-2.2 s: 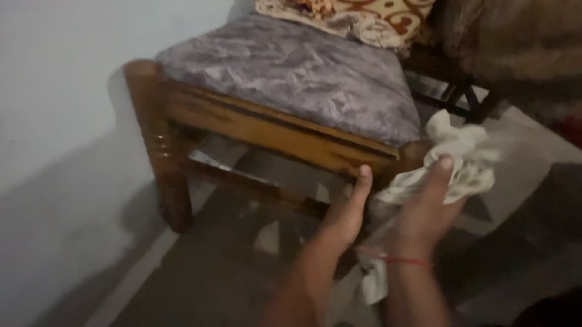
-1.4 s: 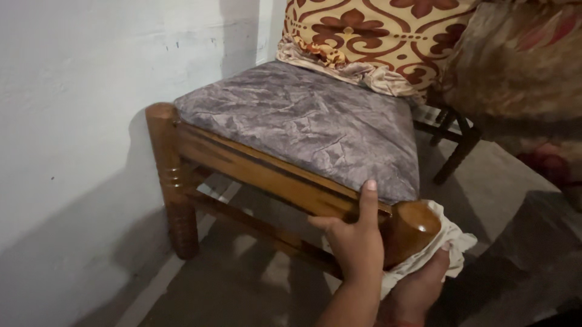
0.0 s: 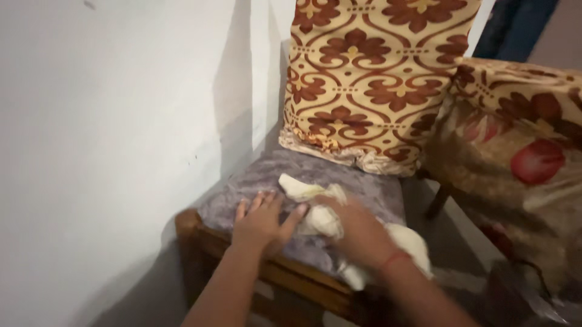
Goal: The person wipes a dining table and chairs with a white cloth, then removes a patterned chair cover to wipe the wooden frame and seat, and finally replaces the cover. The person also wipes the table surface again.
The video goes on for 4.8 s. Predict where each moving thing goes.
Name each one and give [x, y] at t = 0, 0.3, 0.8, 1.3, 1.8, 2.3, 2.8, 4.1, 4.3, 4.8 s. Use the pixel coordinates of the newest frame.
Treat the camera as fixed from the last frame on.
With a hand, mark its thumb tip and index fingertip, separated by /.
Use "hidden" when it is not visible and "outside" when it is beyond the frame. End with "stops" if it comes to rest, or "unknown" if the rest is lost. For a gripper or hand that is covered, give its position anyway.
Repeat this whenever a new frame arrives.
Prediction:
white cloth: [332, 213] [341, 190] [367, 170] [329, 172] [336, 167] [330, 173] [487, 39] [581, 50] stops
yellow and brown floral chair cover: [368, 77] [368, 77] [368, 77] [368, 77] [368, 77] [368, 77] [368, 77] [390, 62] [392, 60] [384, 67]
left hand: [308, 209]/[287, 186] [281, 190]/[276, 188] [275, 174]/[271, 176] [291, 161]/[285, 157] [265, 153]/[271, 157] [313, 168]/[311, 148] [351, 181]/[352, 162] [397, 72]/[390, 71] [382, 89]/[382, 74] [351, 69]/[356, 66]
right hand: [320, 239]/[317, 202] [339, 219]/[334, 188] [374, 192]/[367, 171] [333, 169]/[329, 152] [293, 168]/[291, 150] [325, 180]/[312, 174] [471, 36]/[477, 26] [411, 117]/[417, 96] [423, 96]/[426, 86] [418, 88]/[417, 75]

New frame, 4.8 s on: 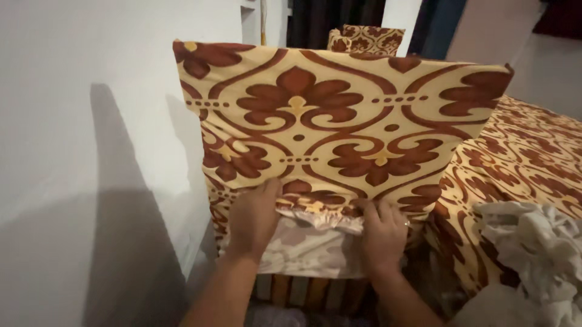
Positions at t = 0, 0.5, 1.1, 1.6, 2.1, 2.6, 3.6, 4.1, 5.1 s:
yellow and brown floral chair cover: [323, 150] [323, 139] [327, 185] [284, 254] outside outside outside outside outside
left hand: [270, 195]/[276, 190] [278, 214]/[280, 202] outside/[207, 309] outside outside outside outside outside outside
right hand: [360, 219]/[358, 202] [329, 234]/[331, 205] [325, 319]/[337, 307] outside outside outside outside outside outside

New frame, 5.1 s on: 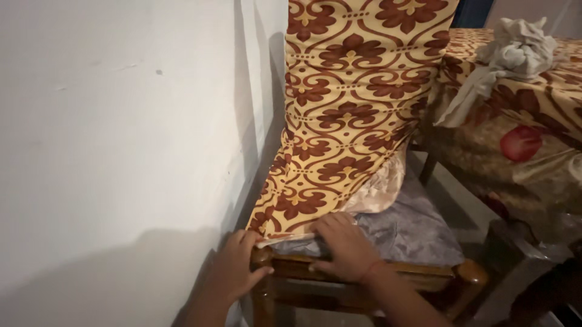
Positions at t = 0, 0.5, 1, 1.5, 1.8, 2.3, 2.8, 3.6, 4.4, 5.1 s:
yellow and brown floral chair cover: [346, 123] [347, 134] [350, 135] [350, 136] [347, 142] [353, 148] [358, 143] [366, 150] [370, 148] [363, 135]
left hand: [269, 270]/[259, 237] [261, 274]/[247, 264] [260, 269]/[246, 251] [279, 257]/[266, 237] [300, 282]/[303, 259] [319, 299]/[306, 284] [316, 278]/[305, 275] [335, 281]/[325, 287] [347, 282]/[337, 281] [292, 271]/[297, 263]
right hand: [310, 266]/[310, 229] [296, 290]/[300, 270] [299, 297]/[304, 274] [300, 283]/[302, 276] [306, 283]/[306, 277] [364, 296]/[359, 281] [384, 276]/[379, 261] [471, 306]/[473, 290] [505, 316]/[509, 293] [459, 296]/[467, 267]

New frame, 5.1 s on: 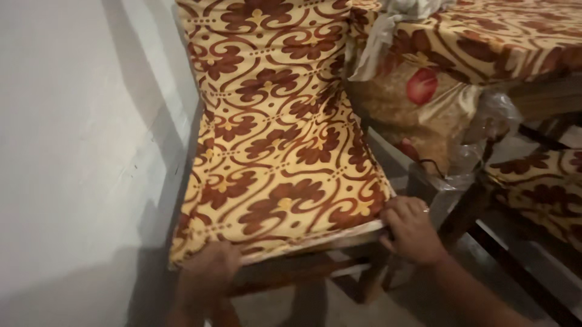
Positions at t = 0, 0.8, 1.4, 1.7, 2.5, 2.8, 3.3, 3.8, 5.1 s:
yellow and brown floral chair cover: [273, 114] [256, 120] [258, 118] [259, 110] [255, 116] [254, 114] [256, 116] [263, 120] [265, 120]
left hand: [230, 267]/[234, 258] [222, 263]/[212, 247] [203, 252]/[196, 250] [183, 242]/[176, 239] [156, 215]/[156, 214] [159, 224]/[158, 222] [174, 226]/[171, 222] [174, 228]/[173, 222] [185, 243]/[171, 222]
right hand: [383, 240]/[384, 214] [361, 242]/[365, 216] [356, 252]/[359, 231] [355, 261]/[357, 229] [353, 258]/[352, 233] [349, 246]/[352, 230] [358, 236]/[355, 215] [360, 237]/[358, 219] [358, 244]/[363, 225]

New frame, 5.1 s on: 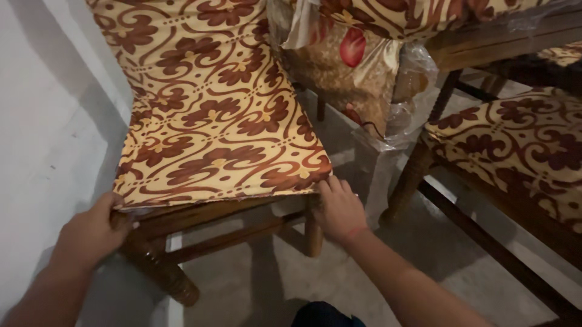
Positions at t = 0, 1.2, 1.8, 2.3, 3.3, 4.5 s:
yellow and brown floral chair cover: [207, 86] [194, 93] [204, 94] [201, 89] [183, 81] [199, 81]
left hand: [136, 224]/[118, 204] [94, 240]/[101, 250] [141, 261]/[158, 261] [145, 235]/[142, 227] [137, 250]/[145, 234] [90, 241]/[111, 228]
right hand: [316, 207]/[320, 189] [283, 203]/[285, 192] [285, 194]/[290, 193] [288, 183]/[306, 170] [227, 170]/[211, 162] [314, 156]/[303, 145]

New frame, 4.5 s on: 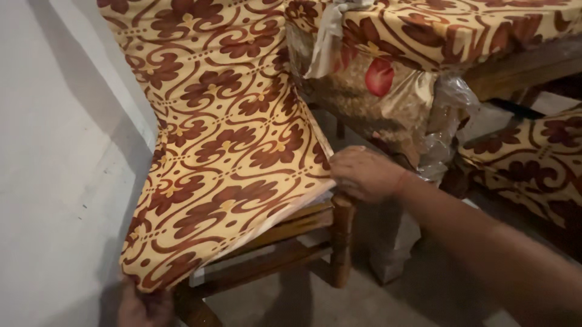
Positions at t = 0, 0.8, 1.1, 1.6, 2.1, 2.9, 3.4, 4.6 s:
yellow and brown floral chair cover: [226, 118] [230, 123] [222, 121] [225, 120] [221, 128] [211, 127] [217, 138] [215, 109]
left hand: [122, 274]/[141, 261] [130, 274]/[122, 280] [145, 257]/[132, 253] [130, 264]/[124, 256] [158, 257]/[148, 251] [136, 251]/[131, 242] [165, 247]/[163, 229] [253, 203]/[246, 192]
right hand: [339, 188]/[328, 178] [294, 190]/[294, 182] [300, 190]/[306, 185] [302, 200]/[295, 187] [361, 210]/[348, 189] [363, 225]/[357, 206] [297, 228]/[303, 214] [253, 195]/[242, 188]

